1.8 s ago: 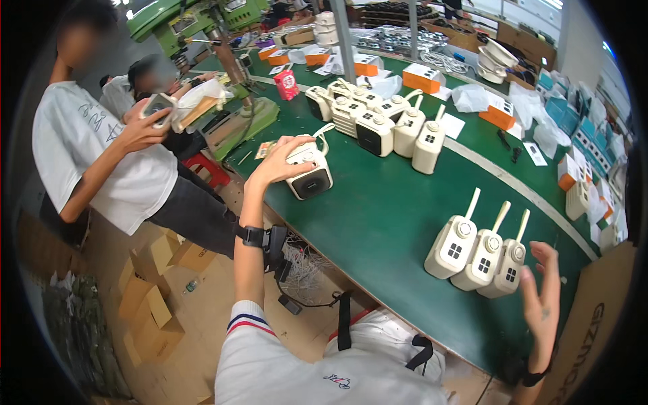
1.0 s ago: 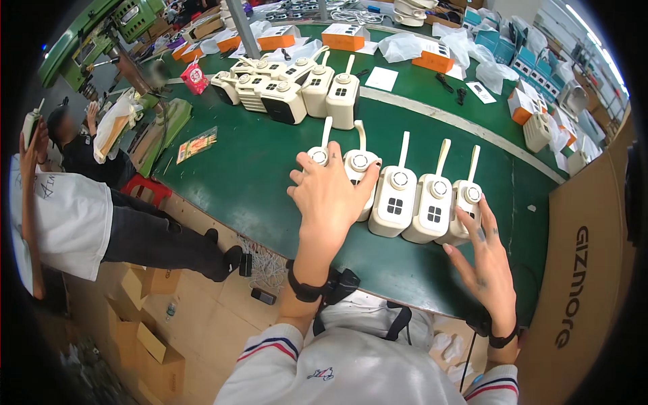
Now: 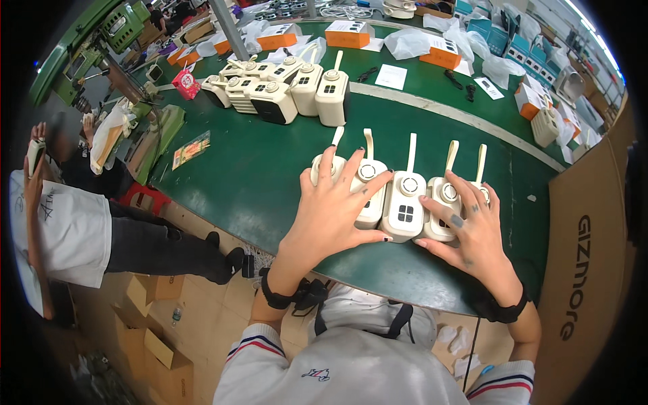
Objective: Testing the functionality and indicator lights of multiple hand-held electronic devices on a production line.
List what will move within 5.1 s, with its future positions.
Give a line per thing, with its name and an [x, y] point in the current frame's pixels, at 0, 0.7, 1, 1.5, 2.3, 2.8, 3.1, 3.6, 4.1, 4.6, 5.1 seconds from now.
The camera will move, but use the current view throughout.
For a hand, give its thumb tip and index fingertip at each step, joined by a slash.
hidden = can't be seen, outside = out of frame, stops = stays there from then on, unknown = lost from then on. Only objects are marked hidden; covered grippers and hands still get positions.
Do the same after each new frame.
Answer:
cream portable speaker with strap: [480, 210] [471, 206] [470, 195] stops
left hand: [379, 233]/[387, 176] [332, 212]/[317, 157] [344, 238]/[339, 191] [344, 231]/[344, 194] [364, 236]/[381, 206] [369, 239]/[391, 210] [367, 240]/[390, 212] [356, 238]/[388, 211] [354, 237]/[385, 211] [358, 240]/[388, 214] [342, 233]/[395, 209]
right hand: [423, 243]/[425, 201] [468, 254]/[476, 219] [462, 258]/[471, 222] [447, 255]/[449, 223] [427, 250]/[437, 212] [427, 250]/[439, 211] [428, 249]/[440, 210] [428, 249]/[440, 210] [426, 249]/[438, 210] [426, 256]/[438, 215] [423, 255]/[440, 213]

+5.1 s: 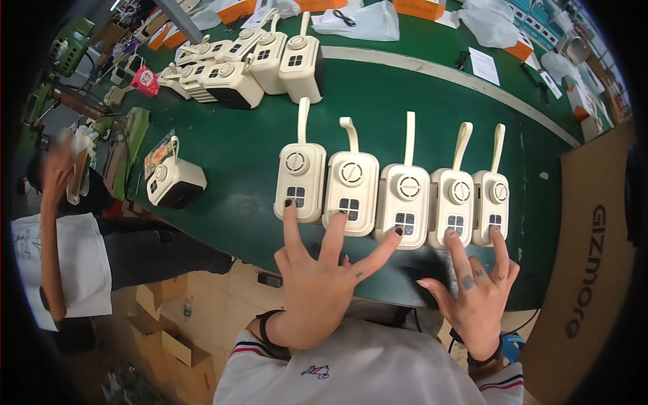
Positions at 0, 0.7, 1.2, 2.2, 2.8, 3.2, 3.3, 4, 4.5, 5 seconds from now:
cream portable speaker with strap: [176, 182] [176, 182] [176, 182] [176, 182] [176, 182] [183, 177] [197, 173] [259, 163] [260, 161] [258, 166]
left hand: [329, 255]/[393, 231] [329, 247]/[396, 227] [323, 248]/[396, 229] [320, 257]/[397, 237] [295, 255]/[283, 221] [182, 182]/[161, 160] [199, 187]/[169, 161] [277, 195]/[244, 172] [274, 197]/[244, 172] [270, 205]/[243, 179]
right hand: [425, 278]/[449, 234] [425, 277]/[453, 233] [424, 279]/[452, 234] [427, 288]/[447, 241] [438, 282]/[454, 238] [473, 287]/[482, 262] [473, 287]/[482, 263] [470, 282]/[474, 262] [472, 280]/[476, 261] [482, 266]/[496, 242]

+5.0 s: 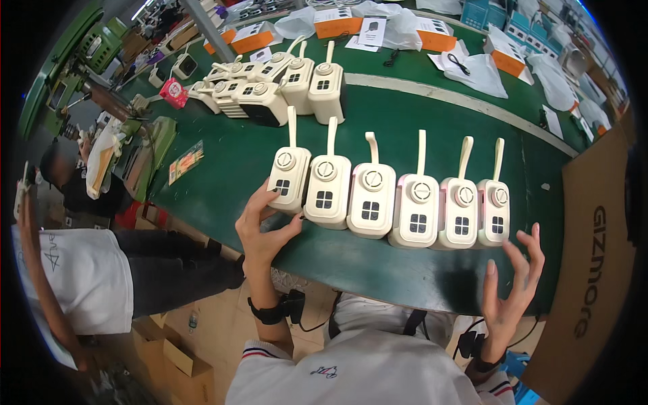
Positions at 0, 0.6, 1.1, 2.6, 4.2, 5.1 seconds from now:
cream portable speaker with strap: [289, 179] [299, 180] [299, 178] [312, 177] stops
left hand: [298, 216]/[276, 189] [306, 215]/[286, 193] [308, 213]/[289, 190] [281, 222]/[287, 195] [295, 227]/[302, 196] [312, 220]/[322, 189]
right hand: [492, 268]/[504, 244] [484, 247]/[506, 222] [488, 246]/[500, 227] [453, 249]/[469, 225] [376, 248]/[393, 212] [345, 235]/[363, 213]

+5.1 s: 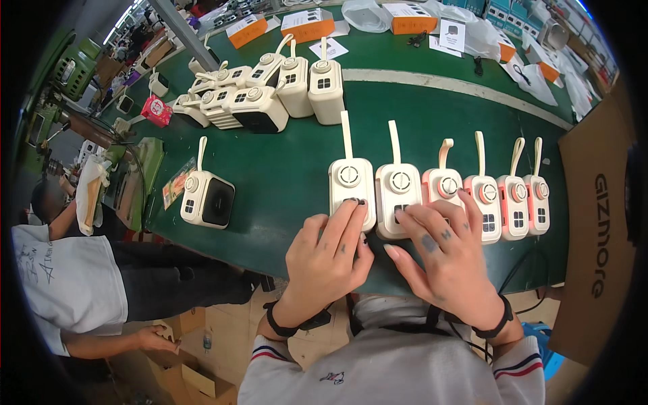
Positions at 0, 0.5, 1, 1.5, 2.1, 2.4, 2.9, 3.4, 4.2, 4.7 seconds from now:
cream portable speaker with strap: [482, 208] [482, 208] [482, 208] [482, 208] [482, 208] [482, 208] [482, 208] [482, 208] [483, 211] [427, 129]
left hand: [348, 241]/[360, 206] [343, 250]/[351, 207] [332, 246]/[345, 207] [335, 254]/[354, 218] [367, 263]/[396, 227] [378, 268]/[407, 233] [429, 264]/[462, 234] [443, 258]/[474, 233] [461, 241]/[471, 224] [410, 132]/[428, 115]
right hand: [394, 255]/[411, 228] [457, 266]/[466, 240] [446, 266]/[455, 238] [443, 267]/[452, 238] [448, 263]/[457, 235] [475, 261]/[485, 236] [484, 260]/[494, 237] [501, 252]/[512, 230] [522, 243]/[531, 224] [520, 243]/[529, 221]

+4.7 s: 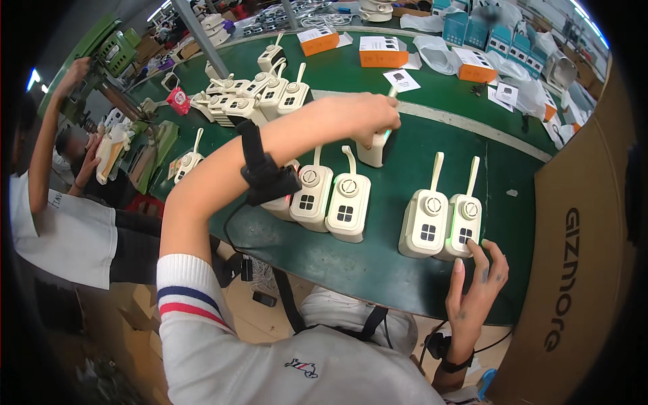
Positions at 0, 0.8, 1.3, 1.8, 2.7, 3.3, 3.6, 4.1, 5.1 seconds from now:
cream portable speaker with strap: [311, 197] [316, 197] [337, 197] stops
cream portable speaker with strap: [375, 142] [338, 101] stops
cream portable speaker with strap: [462, 226] [461, 224] [449, 222] [455, 223] stops
cream portable speaker with strap: [279, 197] [284, 187] [299, 189] stops
left hand: [362, 144]/[385, 132] [307, 228]/[288, 174] [316, 228]/[292, 185] [318, 248]/[311, 209] [328, 251]/[315, 209] [331, 249]/[334, 217] [316, 245]/[333, 216] [311, 242]/[325, 213] [313, 244]/[332, 211]
right hand: [459, 266]/[473, 245] [440, 248]/[476, 207] [434, 255]/[465, 221] [400, 274]/[420, 242] [404, 273]/[428, 242] [404, 272]/[427, 241] [405, 269]/[422, 238] stops

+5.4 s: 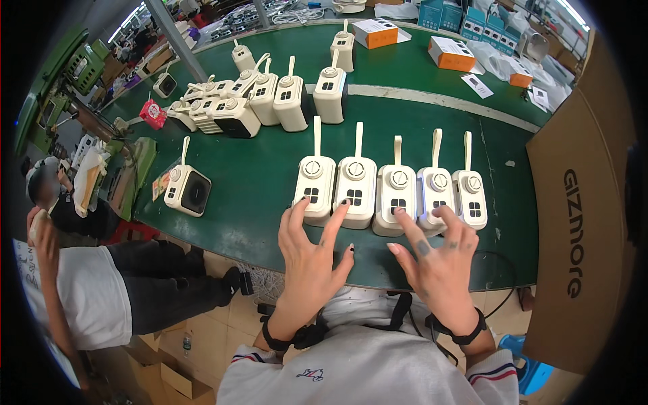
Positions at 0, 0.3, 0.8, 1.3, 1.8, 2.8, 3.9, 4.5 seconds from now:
cream portable speaker with strap: [354, 191] [354, 191] [354, 191] [354, 191] [400, 169] [415, 115] [381, 55] [383, 47]
cream portable speaker with strap: [395, 199] [395, 199] [395, 199] [395, 199] [395, 199] [395, 199] [443, 149] [403, 70]
cream portable speaker with strap: [435, 199] [435, 199] [435, 199] [435, 199] [466, 184] [466, 59] stops
cream portable speaker with strap: [469, 199] [469, 199] [469, 199] [469, 199] [496, 181] [501, 88] [511, 82] [511, 82]
cream portable speaker with strap: [314, 188] [314, 188] [314, 188] [314, 188] [364, 161] [386, 109] [358, 65] [264, 46]
left hand: [342, 249]/[343, 208] [333, 239]/[322, 192] [335, 230]/[322, 174] [347, 232]/[351, 167] [406, 203]/[409, 148] [411, 152]/[418, 102] [376, 79]/[374, 36] [277, 50]/[276, 23]
right hand: [399, 246]/[411, 214] [396, 246]/[398, 216] [396, 243]/[397, 214] [395, 246]/[396, 215] [459, 214]/[455, 154] [491, 105]/[486, 73] [454, 189]/[429, 145] [427, 105]/[390, 74]

